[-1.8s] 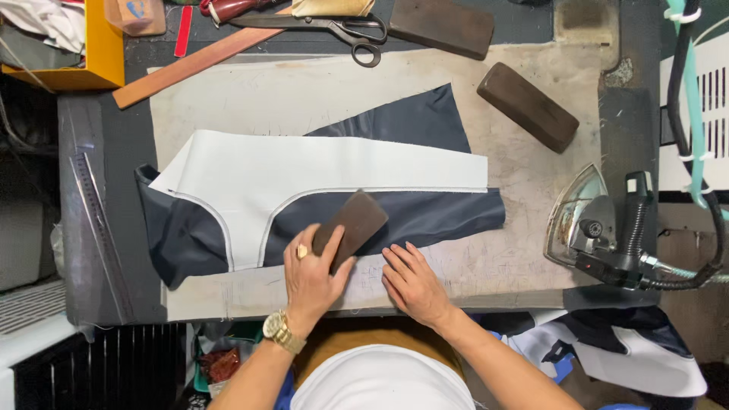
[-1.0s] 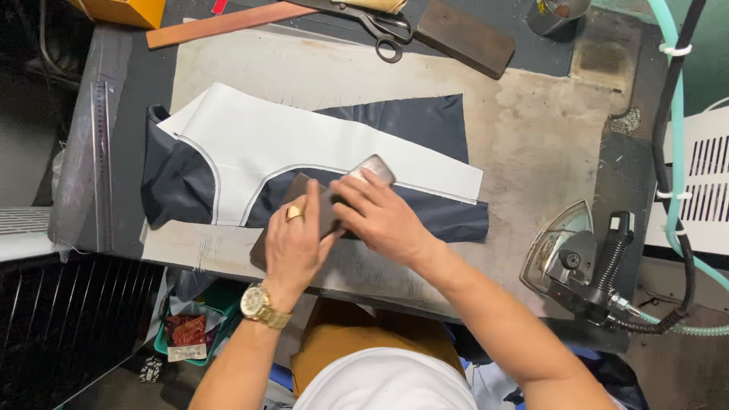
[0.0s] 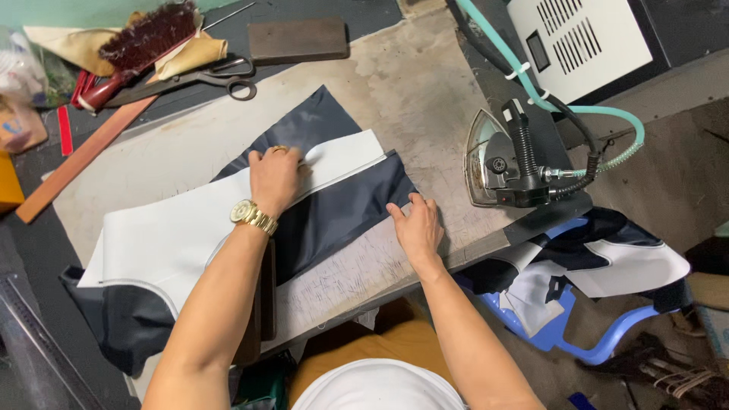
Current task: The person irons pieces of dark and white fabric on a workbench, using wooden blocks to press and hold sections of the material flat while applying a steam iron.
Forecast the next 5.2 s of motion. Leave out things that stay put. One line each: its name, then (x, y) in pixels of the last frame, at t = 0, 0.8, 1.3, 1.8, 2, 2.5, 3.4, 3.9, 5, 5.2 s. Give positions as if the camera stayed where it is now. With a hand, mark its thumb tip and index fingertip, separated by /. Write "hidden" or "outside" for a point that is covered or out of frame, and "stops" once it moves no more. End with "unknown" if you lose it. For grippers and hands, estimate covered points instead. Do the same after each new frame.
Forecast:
dark wooden block: (298, 41) (298, 41) (298, 41) (298, 41) (298, 41) (298, 41) (298, 41) (298, 41) (298, 38) (261, 140)
navy and white garment panel: (256, 216) (253, 222) (236, 230) (232, 227) (232, 234) stops
steam iron: (506, 163) (506, 163) (506, 163) (506, 163) (506, 163) (507, 164) (336, 269) (370, 244) (426, 191) (431, 190)
left hand: (308, 170)/(298, 164) (340, 263)/(335, 242) (358, 255)/(338, 244) (426, 223)/(421, 209) (424, 223)/(419, 207) (430, 231)/(423, 212) (439, 224)/(436, 220) (465, 233)/(469, 234) (307, 66)/(276, 29) (292, 158)/(232, 147)
right hand: (390, 206)/(409, 199) (405, 200)/(422, 185) (413, 200)/(422, 184) (396, 195)/(390, 178) (413, 178)/(412, 161) (507, 143)/(525, 125) (304, 304)/(320, 274) (343, 269)/(359, 243) (410, 218)/(428, 196) (418, 216)/(435, 195)

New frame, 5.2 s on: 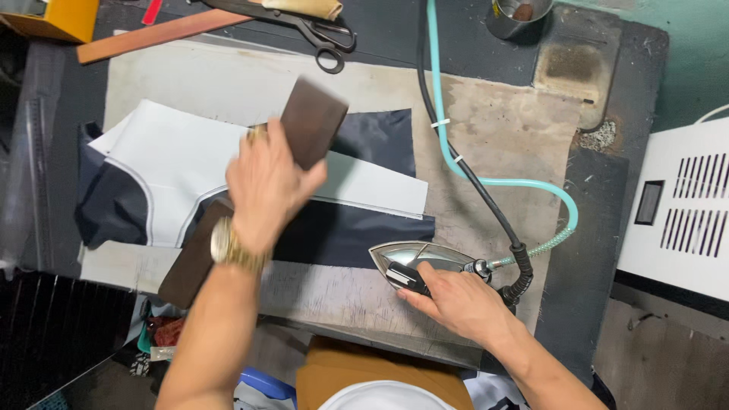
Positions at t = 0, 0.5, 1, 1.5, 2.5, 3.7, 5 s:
dark wooden block: (216, 245) (216, 245) (216, 245) (216, 245) (96, 209) (65, 204) (65, 204)
dark wooden block: (194, 257) (194, 257) (194, 257) (194, 257) (49, 221) (27, 194) (27, 194)
dark wooden block: (303, 131) (289, 279) (400, 267) (479, 314) hidden (470, 318) (470, 318)
navy and white garment panel: (239, 182) (239, 182) (239, 182) (239, 182) (268, 181) (263, 200) (237, 278)
steam iron: (435, 277) (432, 286) (525, 300) (558, 215) (557, 198) stops
left hand: (322, 165)/(273, 121) (306, 303)/(266, 270) (401, 273)/(412, 245) (481, 348)/(495, 299) (39, 258)/outside (132, 266)/(133, 279) outside
right hand: (402, 296)/(433, 286) (407, 300)/(433, 297) (515, 287)/(528, 296) (559, 175)/(578, 184) (253, 167)/(283, 145) (264, 324)/(266, 321) (398, 354)/(377, 312)

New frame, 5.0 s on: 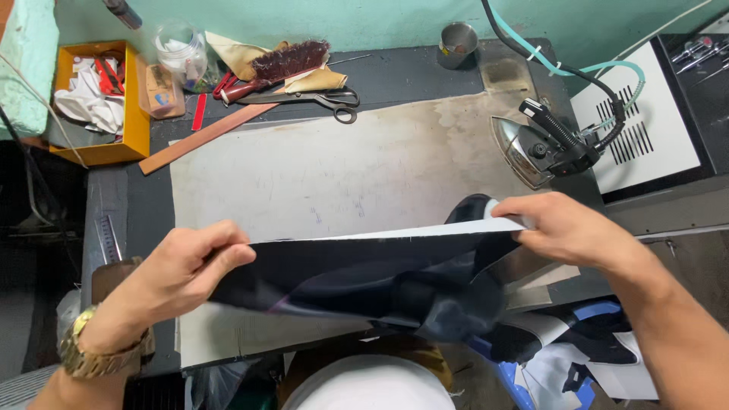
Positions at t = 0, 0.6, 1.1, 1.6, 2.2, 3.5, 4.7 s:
navy and white garment panel: (359, 273) (353, 240) (352, 197) (353, 191) (342, 194) (366, 187) (342, 208)
long wooden ruler: (210, 133) (210, 133) (210, 133) (223, 125) stops
left hand: (249, 252)/(238, 265) (260, 172)/(250, 179) (304, 123)/(305, 116) (346, 98)/(348, 90) (261, 161)/(256, 142) (378, 194)/(380, 180) (292, 279)/(277, 261)
right hand: (526, 232)/(493, 223) (461, 165)/(463, 158) (411, 136)/(410, 132) (422, 116)/(418, 114) (406, 128)/(411, 120) (527, 86)/(519, 94) (401, 259)/(399, 242)

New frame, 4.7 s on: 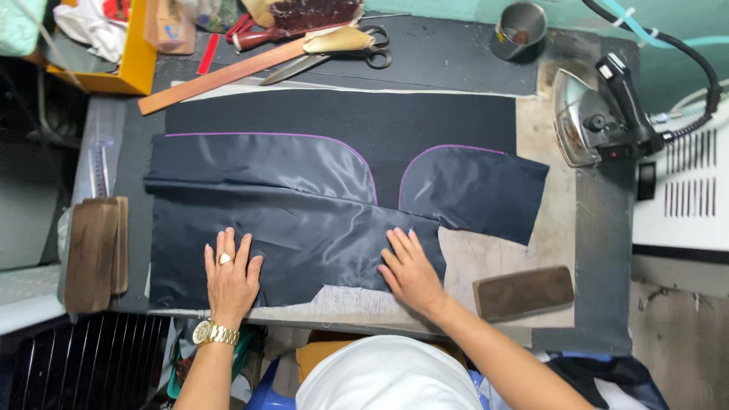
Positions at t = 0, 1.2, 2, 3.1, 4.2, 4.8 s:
dark wooden block: (523, 294) (524, 291) (517, 282) (397, 160) (391, 182) (353, 218)
left hand: (260, 257)/(249, 235) (251, 227)/(251, 212) (355, 254)/(362, 234) (366, 259)/(369, 231) (355, 268)/(357, 235) (307, 239)/(306, 216)
right hand: (377, 266)/(380, 248) (495, 275)/(535, 278) (486, 281)/(532, 280) (383, 186)/(396, 166) (381, 209)/(392, 186) (334, 235)/(352, 216)

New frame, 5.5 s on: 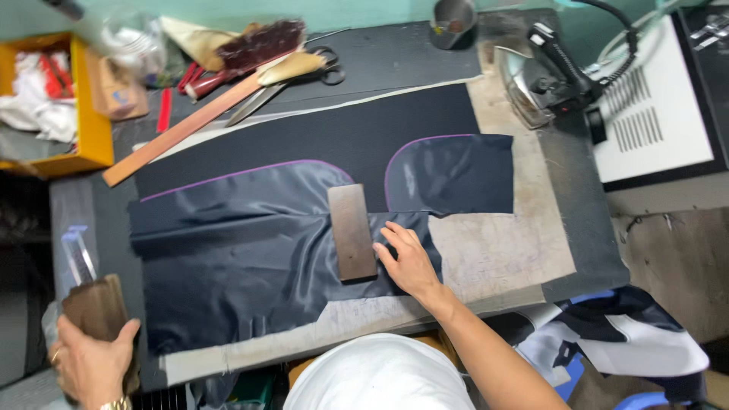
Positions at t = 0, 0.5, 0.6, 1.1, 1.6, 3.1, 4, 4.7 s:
dark wooden block: (123, 325) (123, 325) (123, 325) (123, 325) (123, 325) (113, 308) (486, 178) (330, 234)
dark wooden block: (97, 325) (190, 232) (282, 168) (400, 104) (395, 110) stops
left hand: (138, 324)/(61, 321) (223, 237)/(170, 208) (304, 190)/(286, 142) (414, 138)/(422, 107) (433, 234)/(425, 216) (137, 307)/(141, 337) (484, 203)/(486, 168) (355, 237)/(329, 233)
right hand: (377, 248)/(381, 231) (424, 186)/(431, 171) (442, 178)/(450, 165) (472, 173)/(471, 164) (441, 222)/(434, 215) (435, 222)/(432, 212) (532, 175)/(528, 169) (484, 169)/(481, 162)

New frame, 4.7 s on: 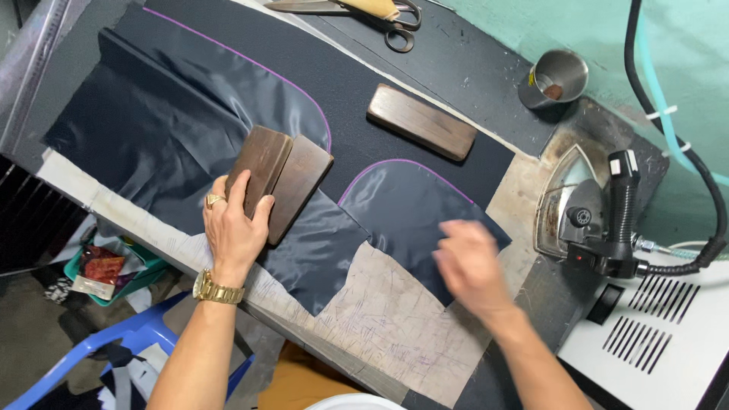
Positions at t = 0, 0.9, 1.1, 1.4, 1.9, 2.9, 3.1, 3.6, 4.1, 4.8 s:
dark wooden block: (253, 177) (276, 188) stops
steam iron: (588, 214) (589, 215) (593, 216) (600, 249) (429, 239) (462, 298) (437, 259) (344, 239) (379, 348) (423, 228)
left hand: (272, 199)/(248, 173) (375, 269)/(373, 246) (372, 269)/(373, 248) (371, 270)/(375, 251) (336, 269)/(336, 252) (330, 278)/(338, 265) (330, 292)/(335, 281) (273, 304)/(279, 292) (272, 292)/(278, 281) (374, 275)/(370, 248)
right hand: (442, 247)/(444, 238) (613, 196)/(644, 186) (606, 185)/(611, 191) (614, 214)/(613, 222) (412, 245)/(421, 221) (452, 316)/(454, 286) (419, 275)/(430, 248) (312, 272)/(341, 248) (350, 402)/(373, 366) (405, 232)/(421, 211)

